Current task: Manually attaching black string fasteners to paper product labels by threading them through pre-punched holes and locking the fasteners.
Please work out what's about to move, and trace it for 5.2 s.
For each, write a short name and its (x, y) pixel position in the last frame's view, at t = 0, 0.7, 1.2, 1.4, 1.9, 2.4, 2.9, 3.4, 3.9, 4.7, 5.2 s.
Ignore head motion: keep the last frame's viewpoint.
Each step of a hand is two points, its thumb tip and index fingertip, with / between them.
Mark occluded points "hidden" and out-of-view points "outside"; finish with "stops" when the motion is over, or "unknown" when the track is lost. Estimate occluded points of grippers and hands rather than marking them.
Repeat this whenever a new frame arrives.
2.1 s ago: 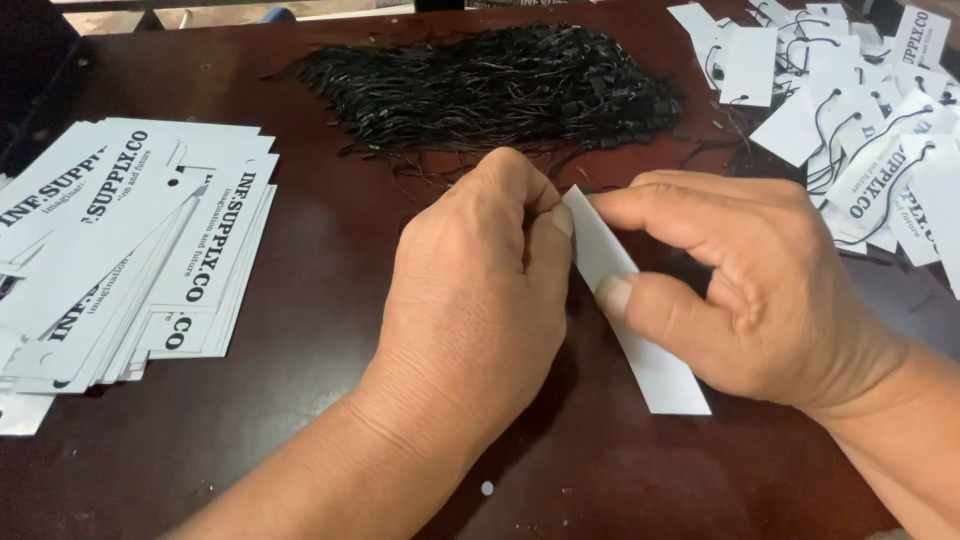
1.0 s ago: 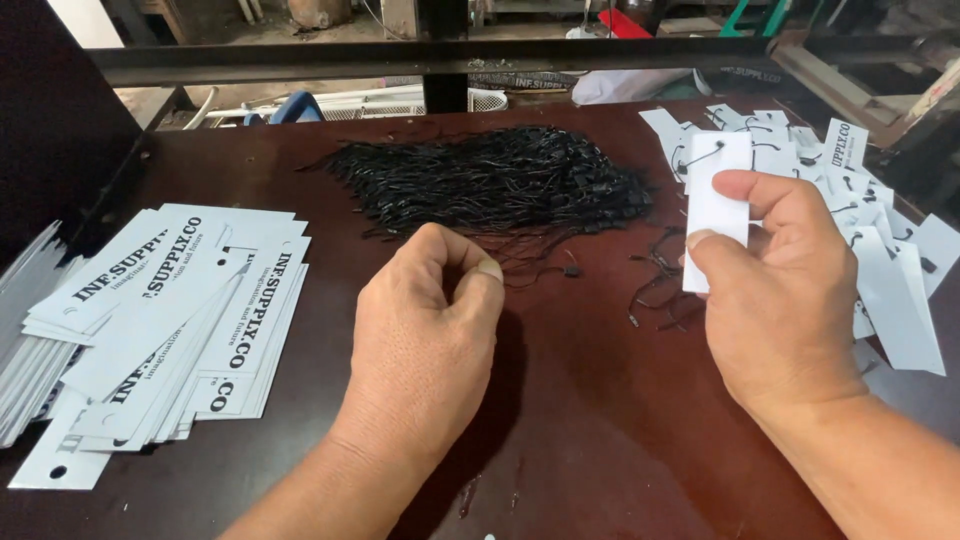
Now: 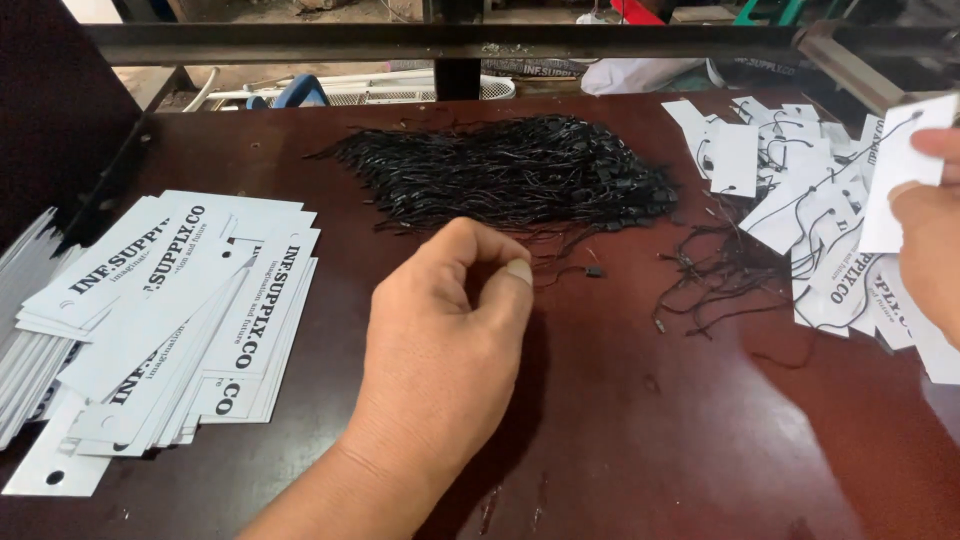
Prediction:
white paper label with black string: (906, 174) (879, 208) stops
black string fastener: (564, 273) (564, 273) (563, 273) (562, 279) (605, 317) (603, 302) (622, 256) (635, 254) (633, 252) (617, 332) (624, 338)
left hand: (510, 275)/(525, 288) (474, 256)/(492, 264) (477, 260)/(497, 268) (476, 257)/(497, 266) (578, 331)/(598, 272) (549, 298)/(551, 306) (507, 268)/(510, 285) (498, 269)/(505, 276) (482, 276)/(506, 263) (615, 338)/(617, 258) (631, 345)/(626, 245)
right hand: (904, 203)/(904, 159) (657, 295)/(643, 290) (621, 309)/(599, 272) (621, 308)/(602, 271) (626, 312)/(629, 311) (652, 295)/(651, 295) (732, 251)/(723, 237) (790, 235)/(788, 218) (795, 242)/(788, 223) (623, 348)/(616, 314) (627, 355)/(619, 362)

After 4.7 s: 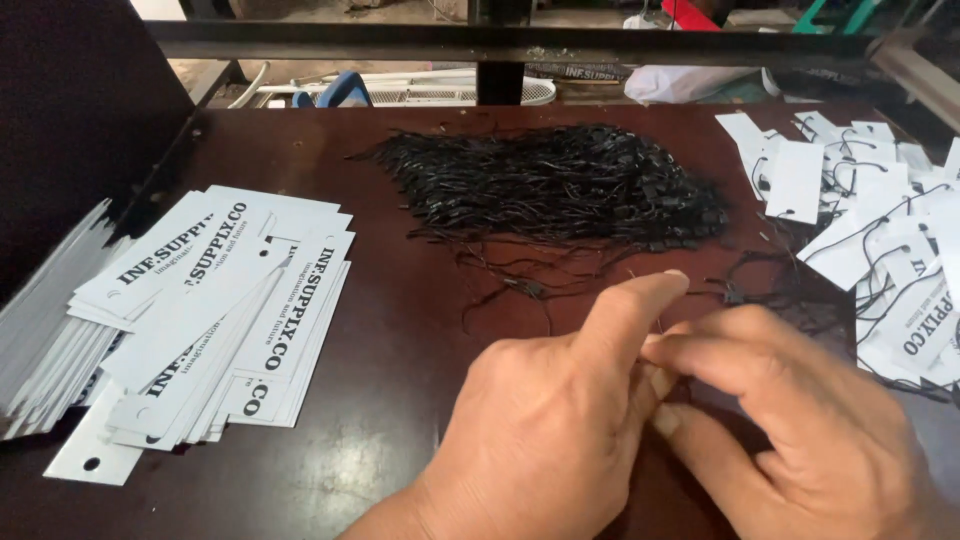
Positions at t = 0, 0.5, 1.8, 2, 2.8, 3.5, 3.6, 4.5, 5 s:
black string fastener: (660, 368) (665, 372) (704, 311) (701, 311) (686, 314) stops
white paper label with punched hole: (183, 326) (183, 326) (183, 326) (200, 321) (260, 303) (203, 331) (219, 302) (512, 293) (555, 308)
left hand: (654, 367)/(662, 281) (671, 375)/(672, 267) (377, 226)/(361, 208) (276, 255)/(217, 253) (271, 293)/(222, 310) (238, 255)/(231, 281) (232, 250)/(227, 268) (497, 258)/(495, 237) (528, 290)/(540, 271)
right hand: (662, 379)/(656, 341) (664, 384)/(655, 391) (695, 345)/(700, 355) (695, 344)/(697, 354) (697, 343)/(695, 346) (701, 341)/(702, 347) (699, 343)/(701, 346) (694, 337)/(693, 343) (689, 337)/(691, 346)

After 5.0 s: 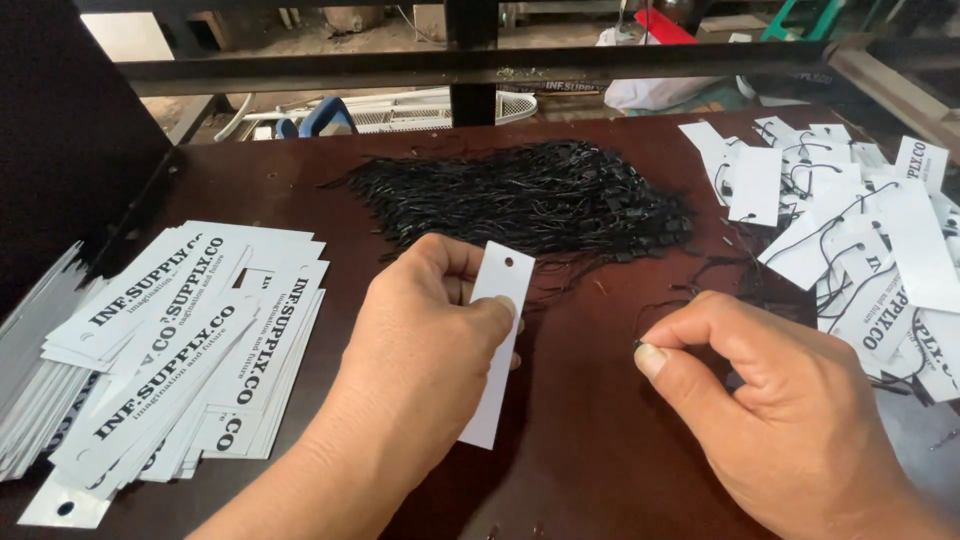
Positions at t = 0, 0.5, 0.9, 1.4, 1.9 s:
white paper label with punched hole: (495, 345) (548, 345) (544, 353) (560, 361) (545, 358)
left hand: (491, 318)/(503, 297) (535, 313)/(544, 292) (533, 322)/(541, 295) (552, 331)/(561, 305) (543, 331)/(568, 290)
right hand: (654, 353)/(656, 362) (662, 345)/(662, 352) (664, 344)/(665, 351) (667, 350)/(666, 359) (675, 348)/(675, 354)

